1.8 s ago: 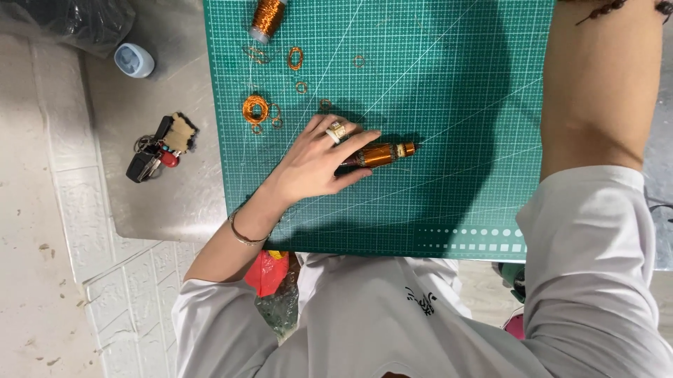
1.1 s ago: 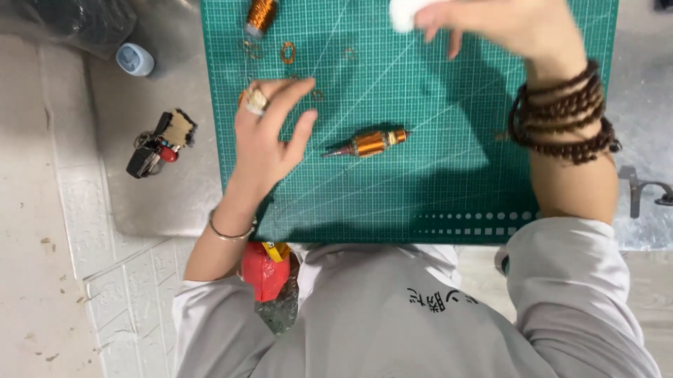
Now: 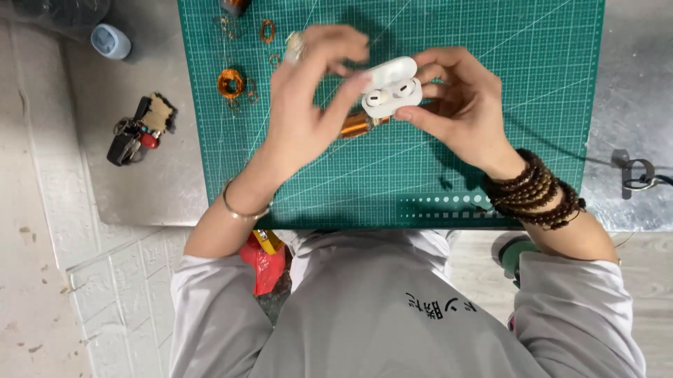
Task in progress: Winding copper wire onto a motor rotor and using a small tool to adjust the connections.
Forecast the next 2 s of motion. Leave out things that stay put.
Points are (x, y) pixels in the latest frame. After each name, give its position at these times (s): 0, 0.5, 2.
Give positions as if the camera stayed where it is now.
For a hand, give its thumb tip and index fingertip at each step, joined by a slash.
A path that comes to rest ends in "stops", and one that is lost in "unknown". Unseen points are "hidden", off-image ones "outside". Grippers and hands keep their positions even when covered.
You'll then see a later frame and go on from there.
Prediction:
white earbud charging case: (391, 90) (397, 90) (390, 104)
white wireless earbud: (404, 88) (406, 94) (411, 108)
left hand: (366, 73)/(362, 53) (378, 102)/(371, 85) (328, 211)/(318, 154)
right hand: (401, 118)/(415, 66) (401, 118)/(420, 67) (409, 122)/(412, 95)

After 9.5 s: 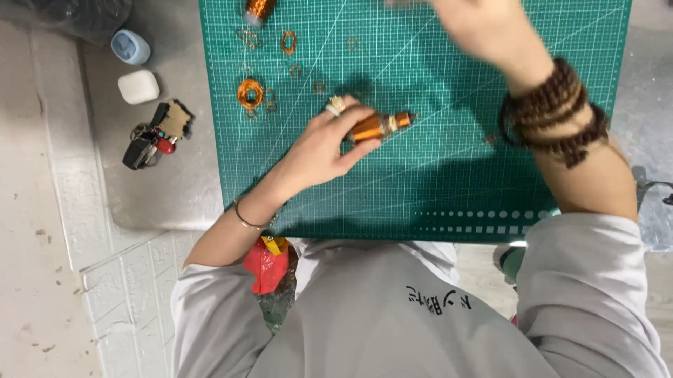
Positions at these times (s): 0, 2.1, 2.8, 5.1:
copper-wound motor rotor: (369, 128) (388, 118) (381, 125) (393, 119)
left hand: (376, 140)/(375, 117) (386, 129)/(408, 114) (392, 143)/(393, 122) (391, 113)/(393, 113)

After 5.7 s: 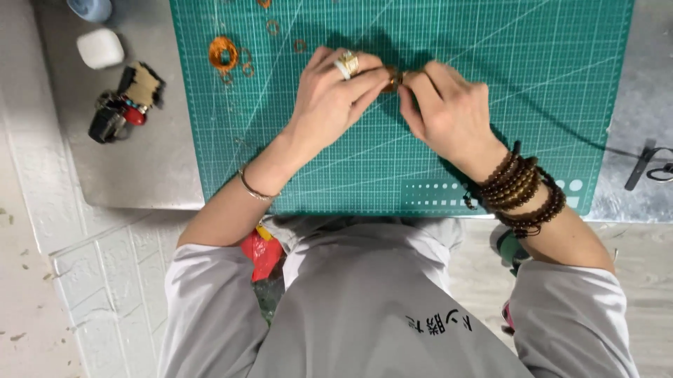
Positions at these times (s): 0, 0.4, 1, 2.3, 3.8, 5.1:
thin copper wire strand: hidden (443, 88) (492, 92) hidden (458, 72) (427, 83)
left hand: (388, 78)/(388, 74) (387, 77)/(391, 76) (389, 78)/(394, 76) (384, 83)/(388, 85) (365, 70)/(371, 67) (394, 91)/(397, 87)
right hand: (402, 81)/(411, 88) (481, 72)/(479, 84) (571, 107)/(571, 113) (403, 129)/(386, 118) (506, 38)/(502, 53) (436, 81)/(434, 85)

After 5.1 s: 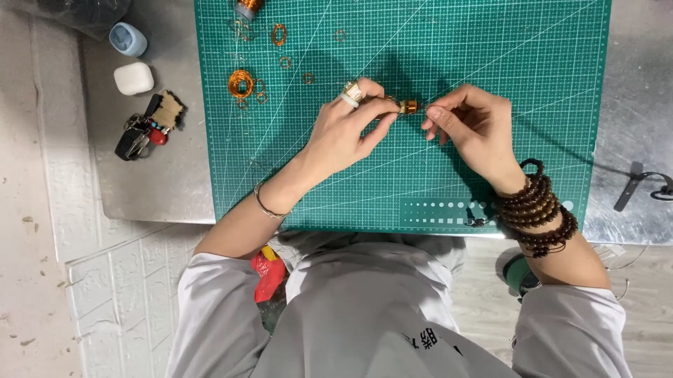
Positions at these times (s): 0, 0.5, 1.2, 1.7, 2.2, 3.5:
thin copper wire strand: (422, 110) (410, 119) (428, 107) (427, 107) (425, 111) (415, 116)
left hand: (392, 116)/(394, 113) (395, 121)/(396, 118) (382, 108)/(383, 104) (371, 104)/(382, 102) (366, 103)/(376, 104) (362, 107)/(372, 109)
right hand: (430, 108)/(428, 112) (419, 121)/(417, 122) (442, 104)/(447, 114) (435, 102)/(444, 110) (431, 105)/(440, 117) (420, 116)/(425, 117)

